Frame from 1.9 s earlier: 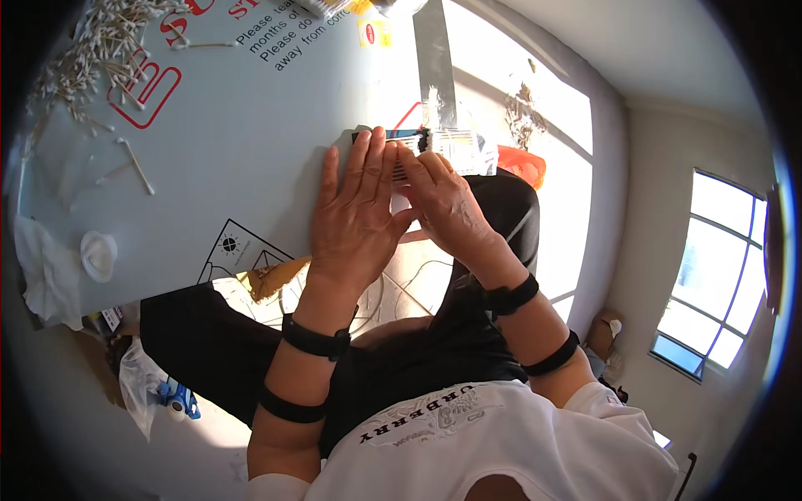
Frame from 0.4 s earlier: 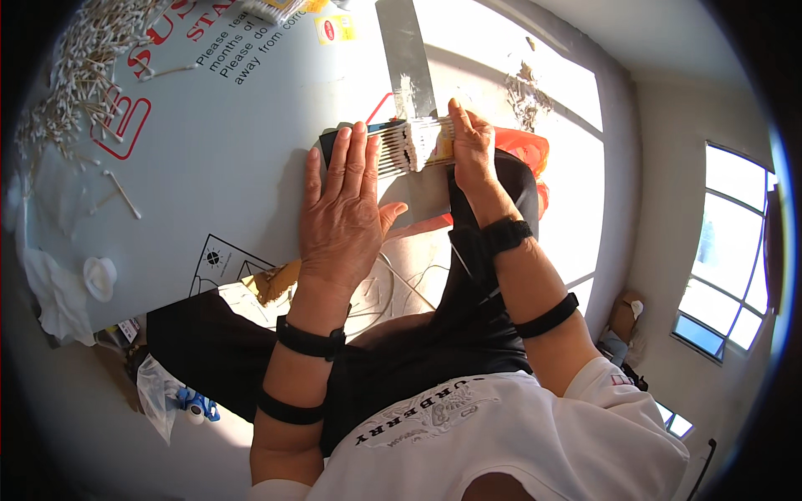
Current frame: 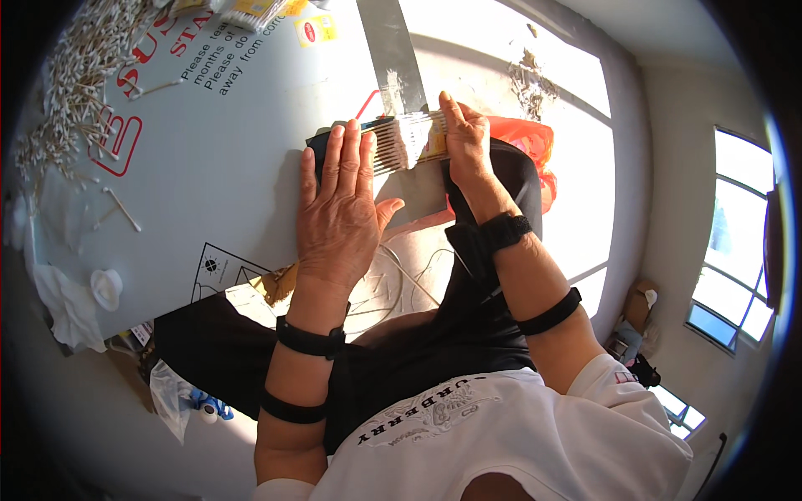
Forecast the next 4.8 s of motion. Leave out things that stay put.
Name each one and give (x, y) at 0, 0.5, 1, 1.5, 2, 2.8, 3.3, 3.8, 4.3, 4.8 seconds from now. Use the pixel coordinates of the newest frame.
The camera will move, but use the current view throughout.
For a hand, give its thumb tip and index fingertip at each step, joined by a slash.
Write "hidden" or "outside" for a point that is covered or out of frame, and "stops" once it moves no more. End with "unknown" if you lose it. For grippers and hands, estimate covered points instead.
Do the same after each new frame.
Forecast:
small clear bag with yellow label: (426, 138) (423, 136) (420, 138) (417, 139) stops
right hand: (445, 93)/(431, 106) (440, 93)/(427, 107) (438, 94)/(424, 103) (454, 110)/(434, 120) (431, 105)/(417, 111) (433, 107)/(417, 119) stops

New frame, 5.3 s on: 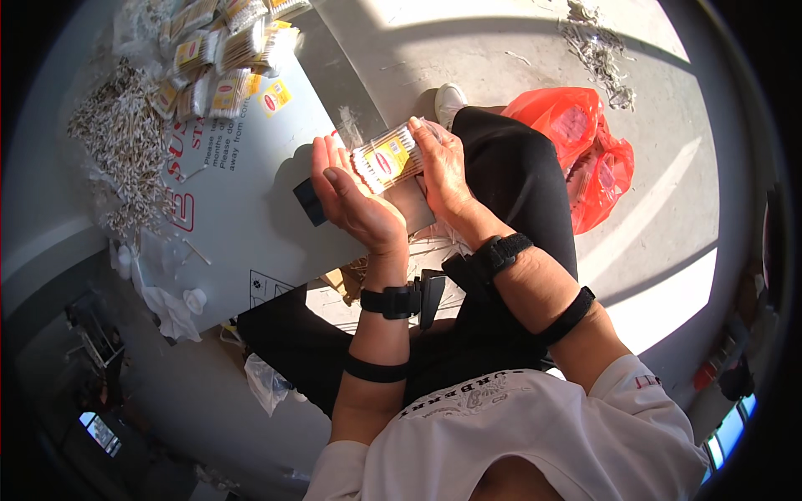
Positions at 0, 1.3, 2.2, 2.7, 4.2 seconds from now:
bundle of cotton swabs: (378, 165) (387, 159) (384, 156) (385, 157) (398, 150)
left hand: (325, 169)/(315, 139) (357, 174)/(332, 145) (344, 168)/(349, 146) (350, 161)/(355, 144) (424, 195)/(389, 143)
right hand: (411, 120)/(402, 133) (424, 120)/(410, 135) (393, 166)/(395, 143) stops

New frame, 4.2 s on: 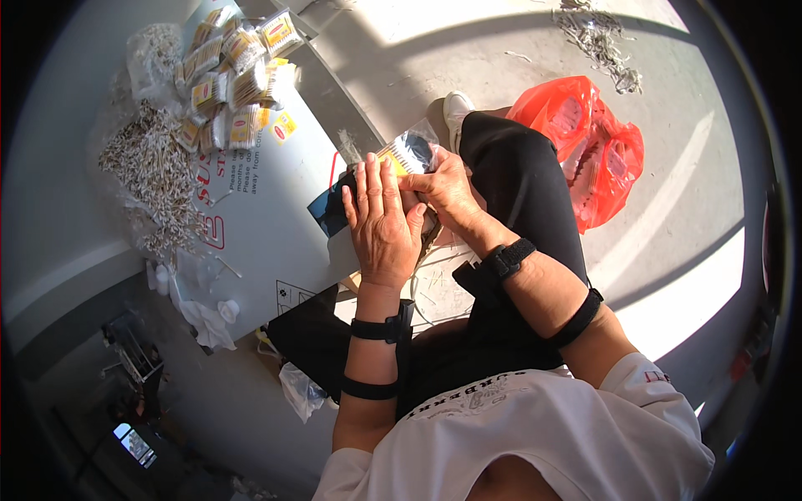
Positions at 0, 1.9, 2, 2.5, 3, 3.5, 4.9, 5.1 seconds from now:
left hand: (423, 202)/(385, 159) (398, 195)/(359, 159) (389, 192)/(354, 157) (391, 162)/(397, 141) (387, 168)/(371, 128) (405, 194)/(375, 148) (401, 202)/(355, 164) (402, 202)/(355, 164)
right hand: (395, 180)/(401, 156) (392, 169)/(395, 158) (392, 172)/(396, 159) (398, 171)/(398, 160) (400, 161)/(401, 155) (389, 153)/(391, 161) (388, 165)/(394, 158) (388, 161)/(395, 155)

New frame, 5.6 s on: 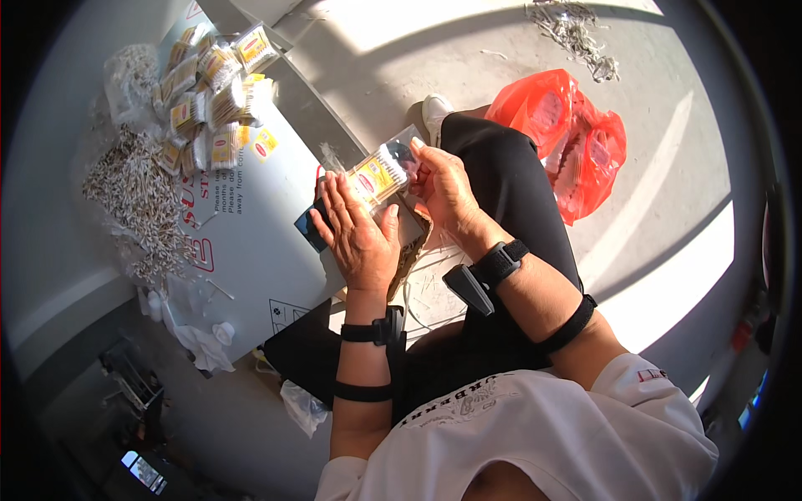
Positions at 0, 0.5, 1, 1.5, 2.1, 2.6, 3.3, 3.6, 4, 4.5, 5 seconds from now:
right hand: (414, 139)/(405, 156) (404, 165)/(408, 177) (398, 156)/(403, 166) (379, 159)/(385, 158) (387, 146)/(387, 160) (385, 153)/(385, 157) (383, 170)/(386, 160) (388, 170)/(391, 156) (387, 177)/(391, 165) (383, 174)/(385, 162) (409, 183)/(372, 142)

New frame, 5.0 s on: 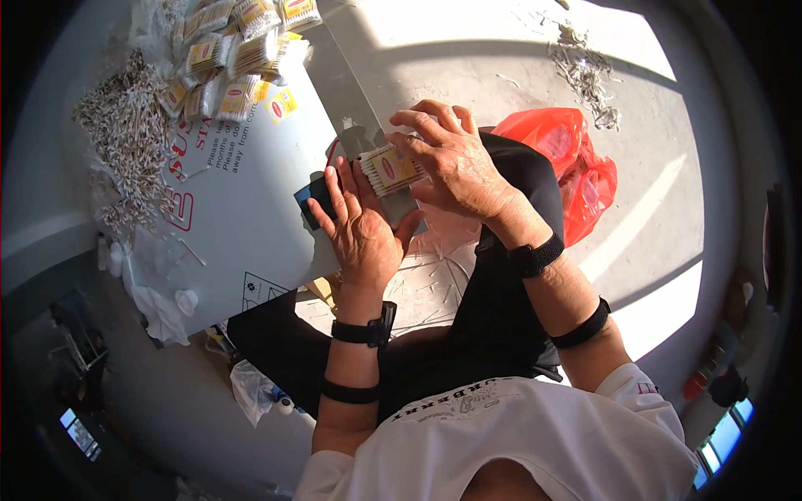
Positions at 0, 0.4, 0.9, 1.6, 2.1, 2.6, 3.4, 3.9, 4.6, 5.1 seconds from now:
bundle of cotton swabs: (391, 168) (391, 168) (391, 168) (394, 167) (393, 167) (394, 166) (394, 164) (418, 156) (406, 160) (398, 164)
small clear bag with yellow label: (395, 167) (393, 167) (394, 166) (400, 165) (398, 164) (401, 164) (399, 162) (421, 154) (410, 157) (403, 161)
left hand: (421, 211)/(349, 166) (417, 210)/(351, 170) (421, 203)/(352, 155) (433, 200)/(360, 158) (432, 220)/(377, 184) (427, 203)/(371, 169) (435, 203)/(370, 156) (431, 202)/(385, 146) (413, 155)/(416, 129) (408, 144)/(421, 125)
right hand: (421, 179)/(399, 129) (411, 186)/(385, 146) (409, 191)/(382, 146) (409, 187)/(385, 147) (411, 188)/(381, 145) (410, 186)/(383, 146) (409, 187)/(381, 144) (450, 135)/(449, 127) (413, 159)/(417, 159) (407, 163)/(411, 159)

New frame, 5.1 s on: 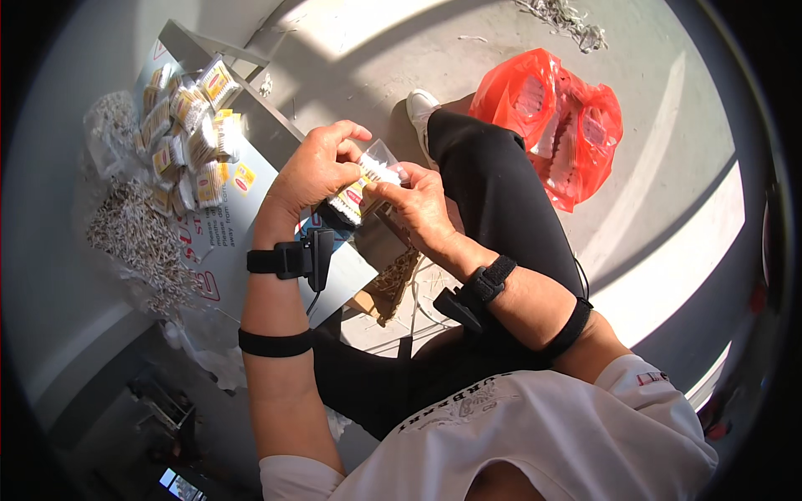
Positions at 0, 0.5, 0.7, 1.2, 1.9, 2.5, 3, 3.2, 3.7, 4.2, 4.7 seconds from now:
left hand: (361, 171)/(370, 144) (310, 212)/(290, 184) (320, 219)/(298, 191) (318, 219)/(305, 189) (318, 222)/(303, 190) (319, 222)/(304, 189) (312, 227)/(303, 191) (319, 238)/(297, 206) (310, 236)/(301, 205) (321, 229)/(304, 199) (327, 230)/(314, 204)
right hand: (369, 187)/(374, 181) (387, 149)/(379, 167) (384, 147)/(377, 167) (378, 158)/(375, 164) (378, 163)/(374, 167) (360, 179)/(369, 171) (349, 162)/(367, 172) (352, 160)/(370, 146) (354, 166)/(359, 169) (361, 172)/(364, 162) (385, 180)/(370, 160)

